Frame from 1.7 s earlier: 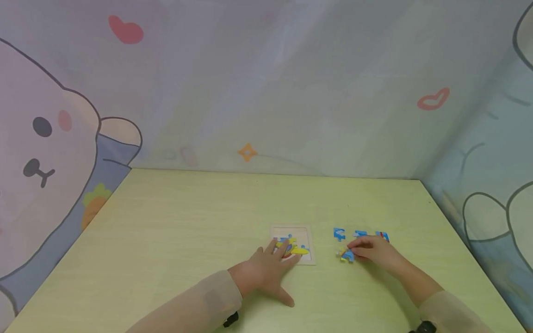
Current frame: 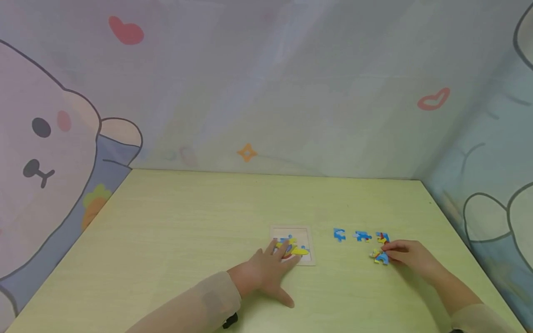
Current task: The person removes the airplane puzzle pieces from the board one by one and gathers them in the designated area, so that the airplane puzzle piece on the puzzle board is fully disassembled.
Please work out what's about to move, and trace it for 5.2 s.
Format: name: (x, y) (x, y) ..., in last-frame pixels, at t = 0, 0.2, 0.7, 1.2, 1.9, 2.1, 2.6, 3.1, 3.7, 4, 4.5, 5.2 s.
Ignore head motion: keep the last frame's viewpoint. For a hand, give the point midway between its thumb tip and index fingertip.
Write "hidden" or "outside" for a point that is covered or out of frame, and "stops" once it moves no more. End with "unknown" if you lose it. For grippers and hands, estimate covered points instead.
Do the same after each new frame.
blue and yellow puzzle piece with red mark: (380, 257) (384, 257) (389, 257) stops
right hand: (374, 246) (377, 246) (381, 246) (383, 247) (383, 247) (383, 248) (382, 248) (375, 241) (353, 234) (334, 232) (307, 230) (293, 234)

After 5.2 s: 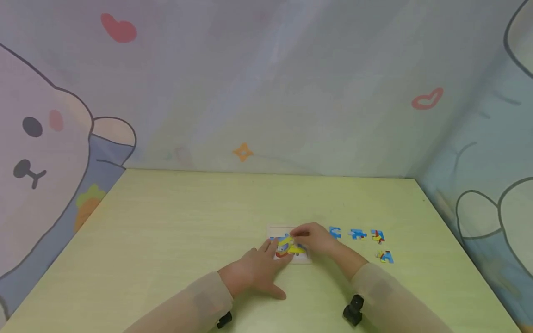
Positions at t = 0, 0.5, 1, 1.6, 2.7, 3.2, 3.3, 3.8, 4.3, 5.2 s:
yellow puzzle piece with airplane windows: (286, 243) (286, 243) (286, 244) (286, 243) (288, 242) (298, 240) (300, 240) (311, 241) (326, 243) (344, 247)
right hand: (289, 233) (289, 234) (289, 234) (289, 233) (291, 230) (299, 230) (300, 230) (311, 231) (324, 233) (341, 237)

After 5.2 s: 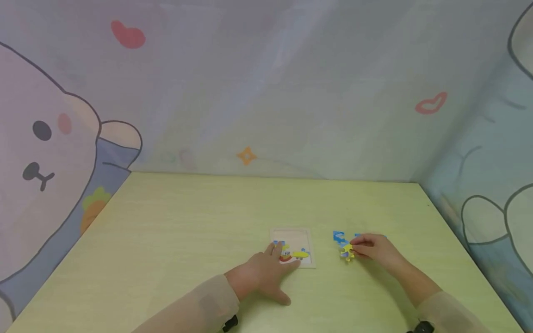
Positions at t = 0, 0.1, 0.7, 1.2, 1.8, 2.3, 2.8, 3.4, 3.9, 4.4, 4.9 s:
yellow puzzle piece with airplane windows: (347, 252) (349, 252) (361, 255) (367, 256) stops
right hand: (344, 241) (347, 242) (358, 245) (363, 247) (363, 248) (363, 247) (344, 239) (303, 234) (292, 235) (285, 239) (283, 238)

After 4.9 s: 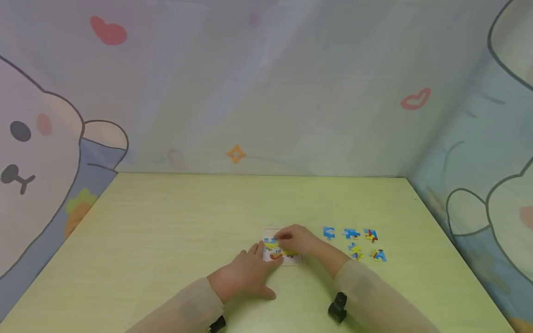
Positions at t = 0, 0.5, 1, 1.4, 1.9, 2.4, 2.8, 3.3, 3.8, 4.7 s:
puzzle piece with blue sky and yellow wing tip: (272, 244) (271, 244) (273, 241) (280, 240) (293, 241) (303, 241) (307, 243) (316, 246) (327, 248) (332, 250)
right hand: (273, 236) (272, 234) (274, 232) (281, 231) (293, 232) (302, 232) (306, 234) (313, 236) (323, 238) (328, 241)

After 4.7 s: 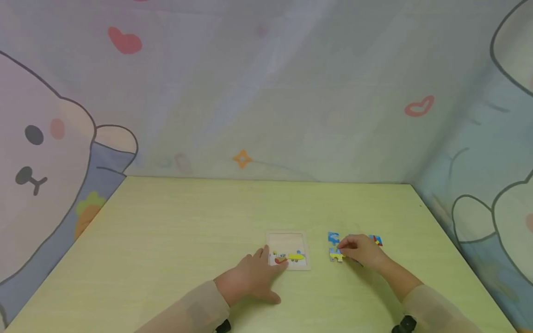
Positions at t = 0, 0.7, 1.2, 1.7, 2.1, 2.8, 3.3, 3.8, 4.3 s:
white and yellow corner puzzle piece: (300, 260) (300, 260) (300, 260) (300, 260) (300, 260) (300, 259) (299, 258) (300, 257) (313, 257)
right hand: (333, 245) (334, 245) (333, 244) (316, 241) (300, 243) (296, 247) (296, 244) (297, 242) (308, 242)

